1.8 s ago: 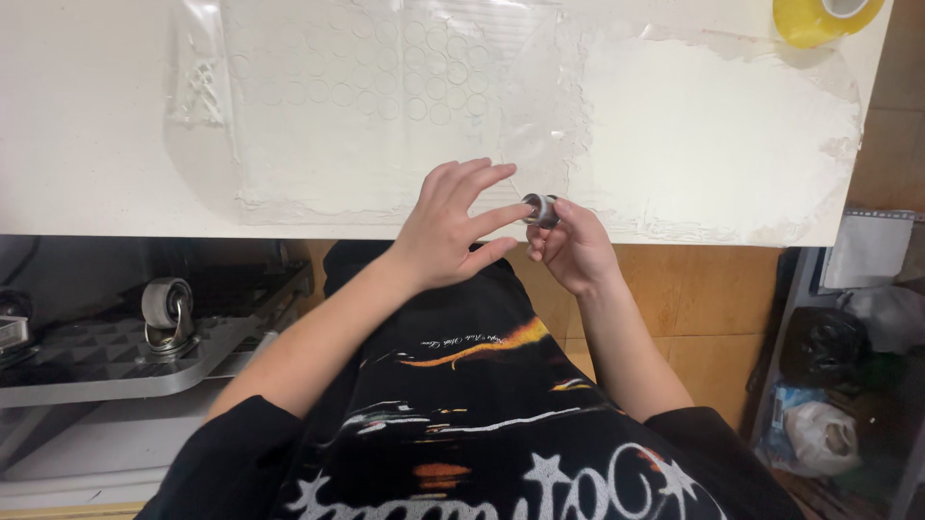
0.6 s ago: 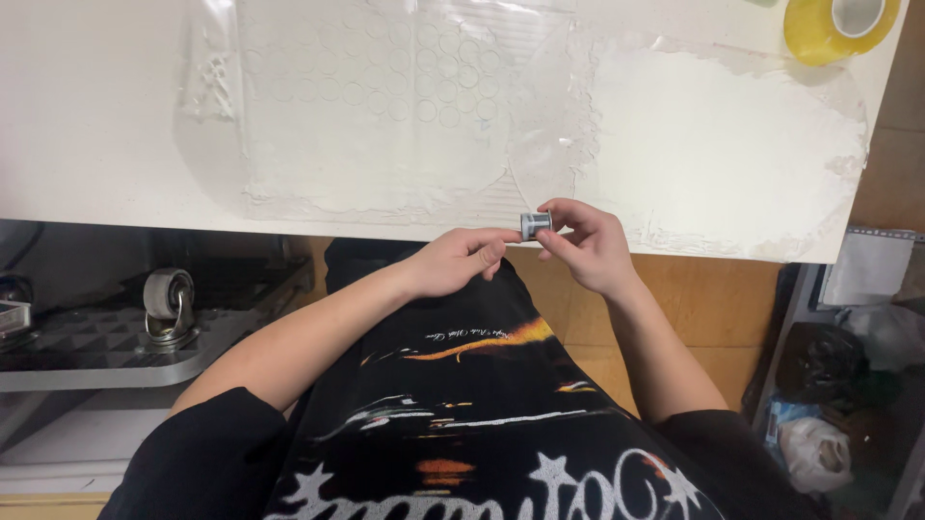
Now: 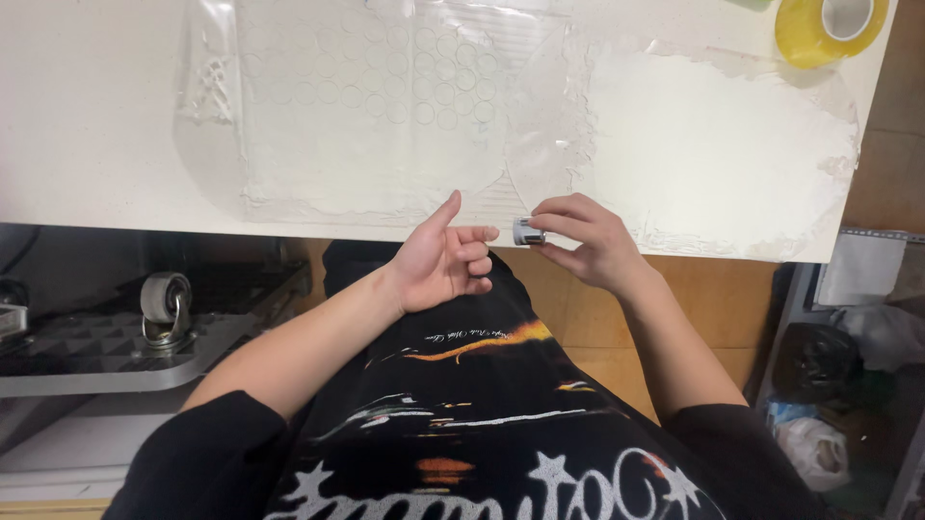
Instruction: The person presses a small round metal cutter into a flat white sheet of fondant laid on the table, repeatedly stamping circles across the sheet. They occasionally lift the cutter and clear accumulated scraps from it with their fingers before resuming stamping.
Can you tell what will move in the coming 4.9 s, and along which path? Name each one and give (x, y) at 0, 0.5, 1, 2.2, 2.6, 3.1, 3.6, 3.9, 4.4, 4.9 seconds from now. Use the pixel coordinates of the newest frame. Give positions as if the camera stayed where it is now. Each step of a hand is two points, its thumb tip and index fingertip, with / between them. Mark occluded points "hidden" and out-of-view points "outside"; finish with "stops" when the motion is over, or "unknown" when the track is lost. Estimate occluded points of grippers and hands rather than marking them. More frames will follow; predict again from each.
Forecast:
small round metal cutter: (529, 233) (535, 238) (539, 230) (549, 207) (544, 221) (548, 231) (541, 228) (539, 232) (536, 233) (534, 223)
left hand: (456, 193)/(496, 238) (501, 229)/(522, 227) (519, 256)/(531, 220) (440, 228)/(435, 190) (438, 223)/(430, 180) (436, 227)/(422, 186) (442, 229)/(435, 188) (444, 223)/(442, 184) (445, 224)/(440, 189) (437, 230)/(434, 207)
right hand: (540, 251)/(534, 222) (536, 255)/(537, 223) (544, 237)/(539, 219) (564, 195)/(550, 208) (558, 209)/(547, 222) (560, 219)/(549, 232) (555, 216)/(545, 228) (551, 218)/(541, 231) (550, 222)/(539, 233) (543, 222)/(535, 215)

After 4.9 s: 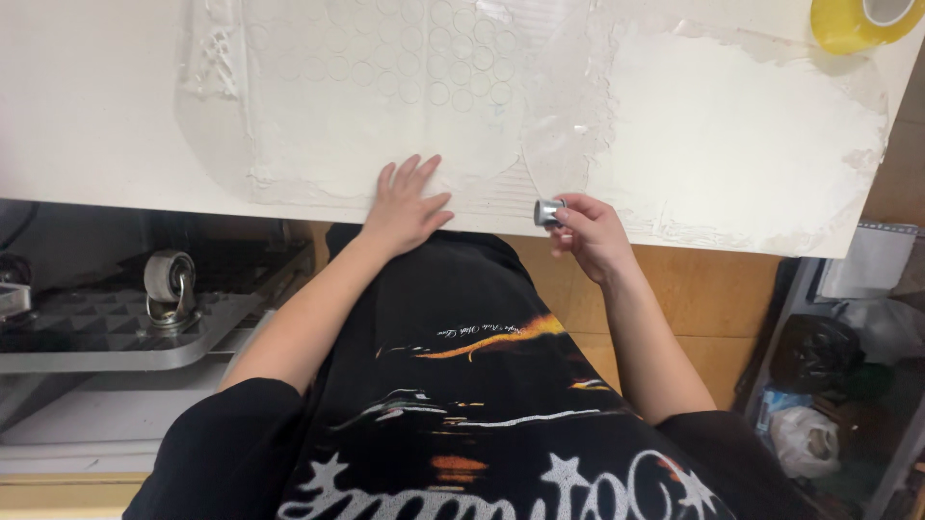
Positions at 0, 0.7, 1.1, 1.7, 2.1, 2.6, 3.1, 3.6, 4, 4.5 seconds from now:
small round metal cutter: (549, 212) (495, 118) (489, 117) (492, 117) (493, 117) (487, 113) (520, 113) (521, 124) (523, 130) (513, 119)
left hand: (447, 216)/(445, 192) (251, 124)/(248, 106) (254, 85)/(250, 63) (261, 70)/(261, 50) (259, 65)/(261, 45) (252, 84)/(253, 62) (246, 93)/(248, 74) (244, 86)/(246, 67) stops
right hand: (559, 211)/(551, 204) (490, 131)/(503, 104) (481, 133)/(494, 111) (485, 133)/(499, 111) (484, 130)/(504, 120) (485, 128)/(495, 113) (507, 124)/(529, 109) (510, 132)/(533, 118) (515, 143)/(536, 123) (506, 139)/(520, 113)

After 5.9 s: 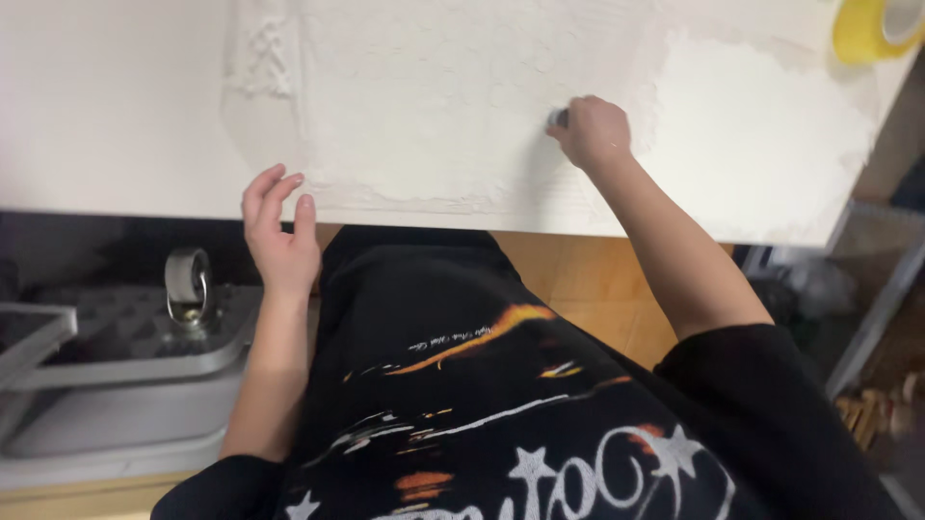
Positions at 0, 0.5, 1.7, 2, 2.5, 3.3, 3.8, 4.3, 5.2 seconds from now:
small round metal cutter: (559, 120) (461, 113) (325, 92) (323, 93) (392, 123) (380, 122) (357, 92) stops
left hand: (307, 197)/(301, 180) (270, 175)/(261, 151) (282, 186)/(272, 145) (285, 185)/(274, 145) (222, 236)/(217, 218) (19, 124)/outside (280, 178)/(272, 149) stops
right hand: (552, 135)/(575, 127) (455, 126)/(473, 97) (327, 112)/(338, 94) (327, 111)/(334, 95) (382, 137)/(403, 105) (372, 136)/(391, 107) (355, 114)/(358, 79) (358, 116)/(368, 87) (353, 115)/(374, 101)

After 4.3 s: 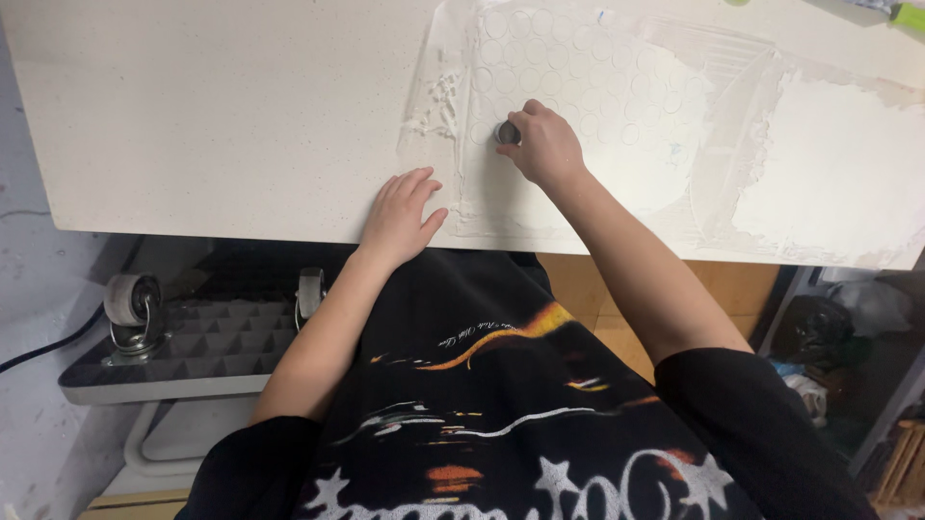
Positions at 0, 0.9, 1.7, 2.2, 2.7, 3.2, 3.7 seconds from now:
small round metal cutter: (507, 133) (502, 131) (532, 136) (526, 133) (525, 138) (569, 137) (551, 135)
right hand: (503, 153)/(515, 128) (500, 153)/(520, 140) (525, 155)/(534, 128) (519, 151)/(542, 140) (528, 155)/(534, 137) (560, 155)/(574, 136) (544, 152)/(561, 133)

